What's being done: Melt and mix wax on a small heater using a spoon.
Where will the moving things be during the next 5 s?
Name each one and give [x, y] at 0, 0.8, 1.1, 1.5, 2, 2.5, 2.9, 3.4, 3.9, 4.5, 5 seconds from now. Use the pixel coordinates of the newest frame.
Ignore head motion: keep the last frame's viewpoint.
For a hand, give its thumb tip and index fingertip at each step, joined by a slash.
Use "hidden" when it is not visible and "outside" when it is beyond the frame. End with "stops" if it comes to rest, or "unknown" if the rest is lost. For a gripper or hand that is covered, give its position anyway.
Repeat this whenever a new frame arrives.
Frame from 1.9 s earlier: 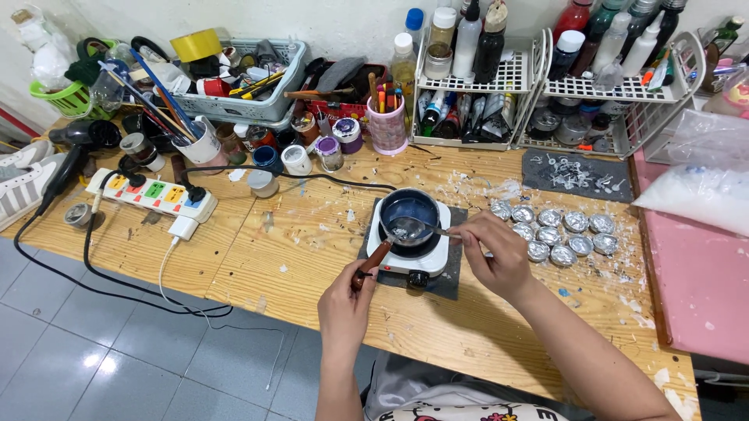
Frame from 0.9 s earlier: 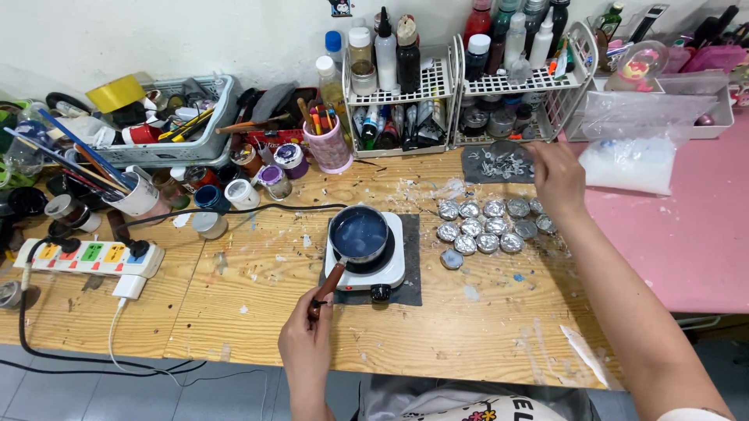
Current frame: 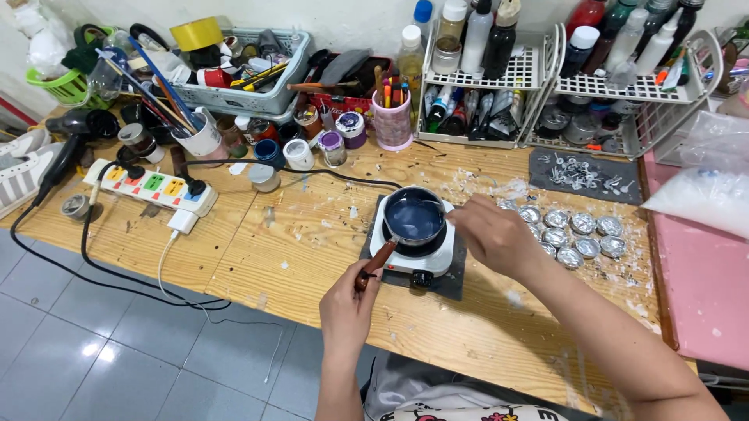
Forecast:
right hand: [452, 226]/[450, 220] [467, 197]/[456, 202] [473, 195]/[461, 203] [466, 201]/[455, 203] [467, 192]/[455, 196] [449, 219]/[449, 218] [454, 212]/[451, 213] [471, 190]/[459, 197] [449, 215]/[447, 210] [449, 219]/[454, 212] [452, 209]/[450, 213]

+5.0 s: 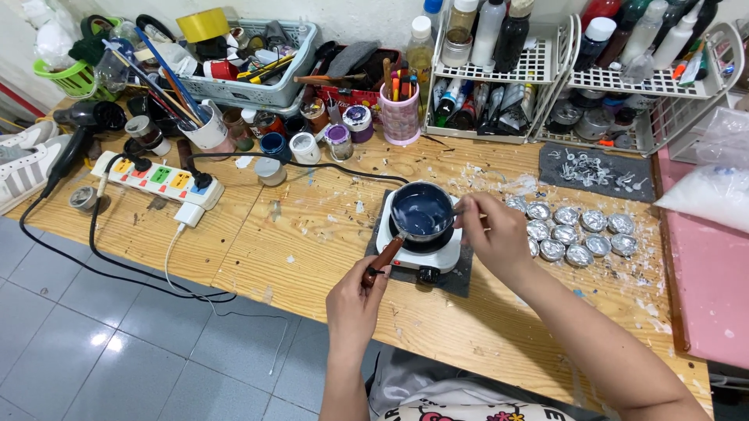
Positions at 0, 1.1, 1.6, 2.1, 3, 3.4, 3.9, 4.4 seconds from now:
metal spoon: [452, 214] [443, 223] [441, 230] [443, 228] [621, 144] [618, 139] [455, 203] [456, 201]
right hand: [461, 204]/[458, 208] [459, 225]/[457, 224] [458, 234]/[455, 231] [463, 231]/[460, 230] [646, 146]/[639, 148] [659, 137]/[646, 139] [474, 210]/[470, 212] [476, 187]/[466, 196]

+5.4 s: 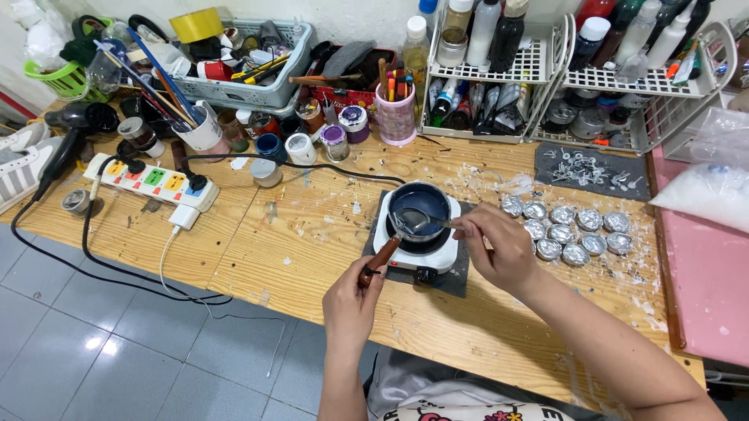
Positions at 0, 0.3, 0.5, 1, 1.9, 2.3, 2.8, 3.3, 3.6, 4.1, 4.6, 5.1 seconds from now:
metal spoon: [440, 222] [447, 215] [451, 208] [613, 142] [445, 210] [451, 211] [448, 210] [454, 209] [455, 201] [440, 202] [448, 202] [444, 218]
right hand: [461, 226]/[458, 225] [484, 211]/[473, 213] [505, 194]/[488, 198] [656, 138]/[641, 139] [459, 222]/[457, 212] [469, 200]/[463, 206] [478, 200]/[467, 203] [481, 192]/[471, 197] [481, 186]/[473, 190] [447, 212]/[449, 206] [473, 187]/[462, 192] [465, 211]/[460, 212]

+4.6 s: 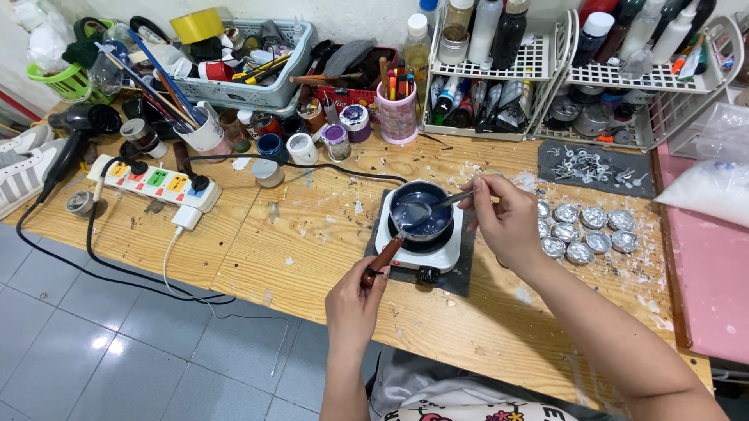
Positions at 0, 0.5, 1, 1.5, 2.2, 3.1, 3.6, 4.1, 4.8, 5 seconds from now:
metal spoon: [449, 200] [446, 216] [449, 218] [535, 169] [601, 136] [452, 215] [457, 213] [446, 210] [453, 215] [448, 216]
right hand: [474, 184]/[463, 190] [467, 209]/[461, 211] [479, 209]/[471, 211] [607, 154]/[588, 160] [652, 133]/[638, 135] [470, 207]/[465, 210] [495, 197]/[483, 201] [453, 229]/[457, 220] [490, 203]/[479, 205] [483, 208]/[474, 208]

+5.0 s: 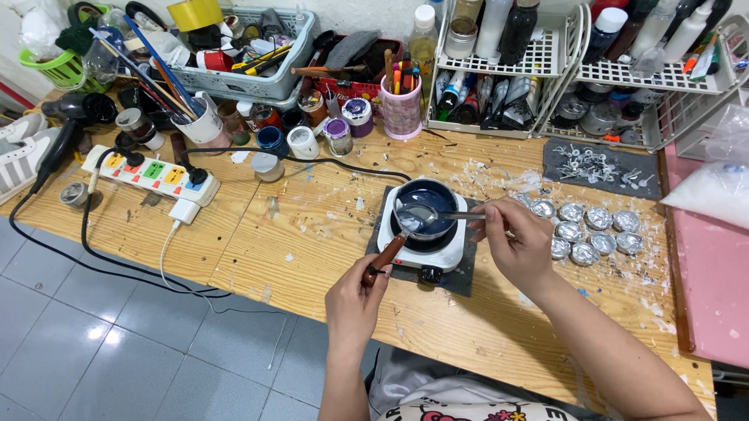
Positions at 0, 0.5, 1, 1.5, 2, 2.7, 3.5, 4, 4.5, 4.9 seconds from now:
metal spoon: [452, 215] [448, 213] [454, 208] [461, 197] [458, 210] [449, 213] [446, 225] [446, 227] [467, 209] [620, 150]
left hand: [386, 270]/[377, 258] [387, 272]/[377, 258] [387, 270]/[378, 258] [385, 271]/[377, 258] [373, 269]/[370, 253] [369, 268]/[367, 252] stops
right hand: [488, 207]/[479, 207] [476, 210]/[470, 209] [487, 197]/[476, 197] [481, 202]/[481, 203] [482, 200]/[472, 204] [479, 206]/[472, 205] [467, 229]/[467, 227] [468, 234]/[468, 234] [527, 194]/[510, 197] [692, 154]/[676, 154]

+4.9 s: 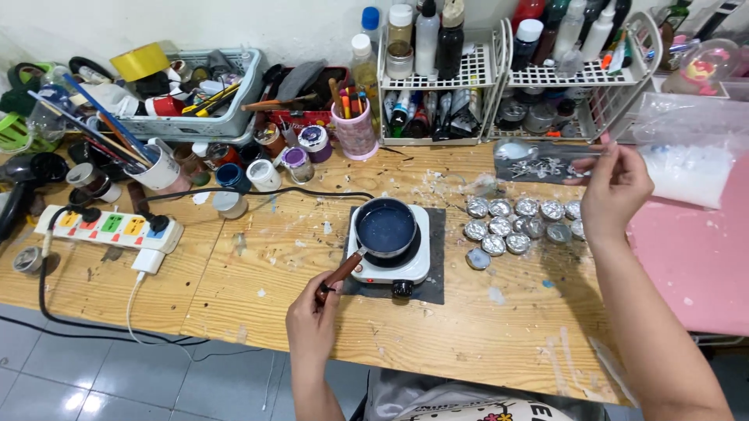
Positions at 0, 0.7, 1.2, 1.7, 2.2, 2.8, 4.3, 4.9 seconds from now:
metal spoon: [550, 150] [535, 147] [405, 218] [413, 221] [411, 226] [403, 224] [408, 213] [408, 214]
right hand: [609, 146]/[596, 147] [601, 140]/[586, 146] [426, 231]/[419, 224] [435, 209]/[428, 212] [442, 212]/[435, 211] [431, 215]/[423, 215] [449, 198]/[438, 198] [421, 225]/[419, 218]

